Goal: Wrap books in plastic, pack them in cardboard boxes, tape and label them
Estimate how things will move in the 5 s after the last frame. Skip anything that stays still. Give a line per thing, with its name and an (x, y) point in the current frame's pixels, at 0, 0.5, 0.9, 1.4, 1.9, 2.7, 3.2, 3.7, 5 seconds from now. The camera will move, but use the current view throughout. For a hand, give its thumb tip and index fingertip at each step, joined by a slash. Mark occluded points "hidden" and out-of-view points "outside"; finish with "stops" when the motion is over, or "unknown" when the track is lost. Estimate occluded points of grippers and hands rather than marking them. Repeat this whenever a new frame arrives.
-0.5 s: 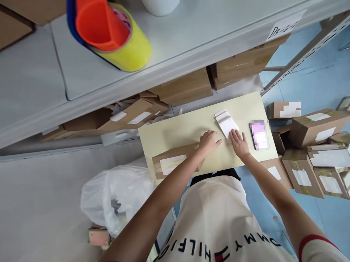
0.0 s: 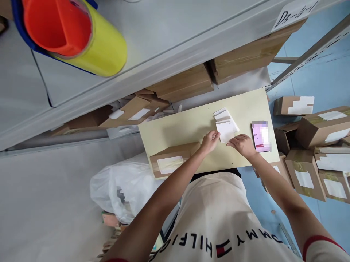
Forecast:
small cardboard box: (173, 161) (173, 161) (173, 161) (173, 161) (173, 161) (173, 161) (173, 161) (170, 170) (170, 169)
white adhesive label: (226, 131) (225, 131) (224, 131) (207, 131) (183, 131) (185, 171) (150, 212) (150, 217) (126, 259)
stack of white labels: (225, 122) (226, 125) (229, 134) (225, 125) (223, 119) (228, 124) stops
left hand: (220, 133)/(220, 134) (224, 134)/(220, 132) (223, 135)/(217, 133) (222, 145)/(215, 125) (211, 136)/(213, 133) (192, 154)/(196, 154) (160, 194)/(165, 192) (150, 201)/(156, 196) (118, 261)/(137, 235)
right hand: (230, 141)/(230, 143) (226, 146)/(230, 145) (237, 137)/(239, 131) (233, 136)/(230, 137) (216, 136)/(215, 137) (209, 155)/(209, 143) (168, 190)/(170, 192) (173, 183)/(174, 175) (137, 239)/(143, 227)

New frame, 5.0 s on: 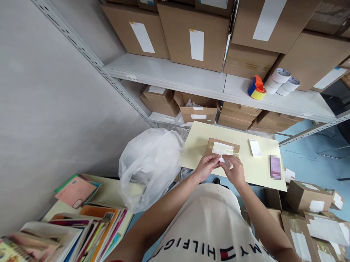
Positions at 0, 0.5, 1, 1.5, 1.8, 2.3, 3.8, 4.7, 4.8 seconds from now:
white adhesive label: (224, 160) (231, 155) (235, 151) (228, 149) (224, 147) (226, 139) (221, 149) stops
left hand: (220, 159)/(220, 159) (229, 152)/(228, 154) (236, 146)/(234, 151) (231, 145)/(228, 150) (218, 140)/(215, 145) unknown
right hand: (220, 161)/(221, 159) (228, 154)/(227, 152) (234, 150)/(232, 148) (236, 145)/(234, 150) (236, 142)/(235, 147) (238, 143)/(238, 147) (231, 148)/(231, 147) (231, 149)/(231, 150) (231, 149)/(230, 151)

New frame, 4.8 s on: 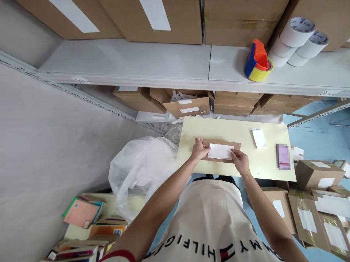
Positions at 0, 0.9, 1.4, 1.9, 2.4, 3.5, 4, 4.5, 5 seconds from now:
small cardboard box: (221, 151) (221, 151) (221, 151) (221, 152) (221, 150) outside outside hidden hidden
white adhesive label: (220, 151) (221, 151) (221, 151) (221, 150) (222, 150) (346, 227) outside hidden hidden
left hand: (209, 149)/(203, 140) (215, 159)/(219, 148) (211, 171)/(216, 156) (211, 157)/(212, 147) (212, 151)/(203, 140) outside (328, 205)/(328, 197) (272, 179)/(267, 170) (152, 226)/(154, 215)
right hand: (231, 152)/(230, 151) (221, 160)/(224, 149) (223, 171)/(224, 157) (226, 162)/(229, 150) (232, 153)/(239, 147) outside (344, 239)/(349, 239) (295, 187)/(292, 178) (180, 207)/(180, 189)

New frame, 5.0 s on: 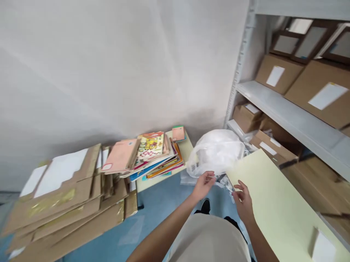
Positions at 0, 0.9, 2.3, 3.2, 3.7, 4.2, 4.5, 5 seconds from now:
yellow cartoon book: (151, 146) (148, 146) (187, 168) (305, 214) (293, 207) (300, 203) (300, 204) (303, 206)
left hand: (218, 177)/(215, 174) (150, 159)/(146, 152) (172, 157)/(171, 149) (283, 206)/(272, 204) (275, 194)/(268, 194) (277, 194)/(278, 196) (281, 194)/(276, 192) (282, 202)/(277, 199)
right hand: (234, 190)/(238, 181) (167, 167)/(161, 150) (201, 169)/(202, 164) (320, 222)/(312, 216) (301, 220)/(304, 209) (313, 207)/(306, 206) (314, 204)/(307, 197) (324, 215)/(314, 209)

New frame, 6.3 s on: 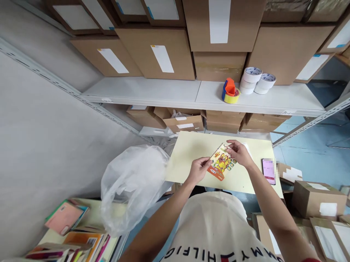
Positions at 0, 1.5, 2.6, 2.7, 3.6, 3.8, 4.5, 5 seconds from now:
yellow cartoon book: (222, 161) (190, 155) (185, 141) stops
orange and blue tape dispenser: (230, 91) (230, 91) (230, 91) (230, 91) (230, 91) (230, 91) (231, 91) (233, 146)
right hand: (225, 150)/(225, 143) (194, 160)/(197, 156) (186, 149)/(192, 143) (186, 150)/(192, 143) (237, 131)/(238, 129) (242, 125)/(243, 122) (235, 99)/(240, 91) (238, 156)/(238, 154)

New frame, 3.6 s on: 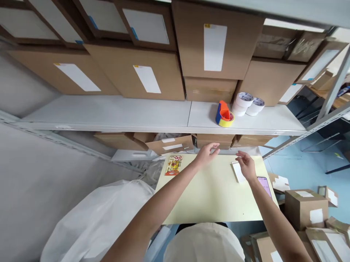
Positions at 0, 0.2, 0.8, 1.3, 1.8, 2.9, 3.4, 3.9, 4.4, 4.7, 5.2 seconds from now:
orange and blue tape dispenser: (225, 114) (225, 114) (227, 116) (233, 171) (233, 184) (231, 194) stops
white plastic wrapping sheet: hidden hidden hidden hidden hidden hidden hidden (88, 258) outside outside outside
left hand: (219, 149)/(220, 145) (228, 145)/(226, 133) (225, 120)/(223, 114) (230, 185)/(227, 174) (231, 192)/(228, 187) (149, 253)/(151, 244) outside (86, 261)/(81, 254) outside outside outside
right hand: (237, 157)/(237, 153) (243, 151)/(242, 147) (234, 126)/(236, 116) (239, 183)/(239, 179) (239, 194)/(240, 190) (178, 217)/(176, 210) outside (90, 243)/(86, 255) outside outside outside

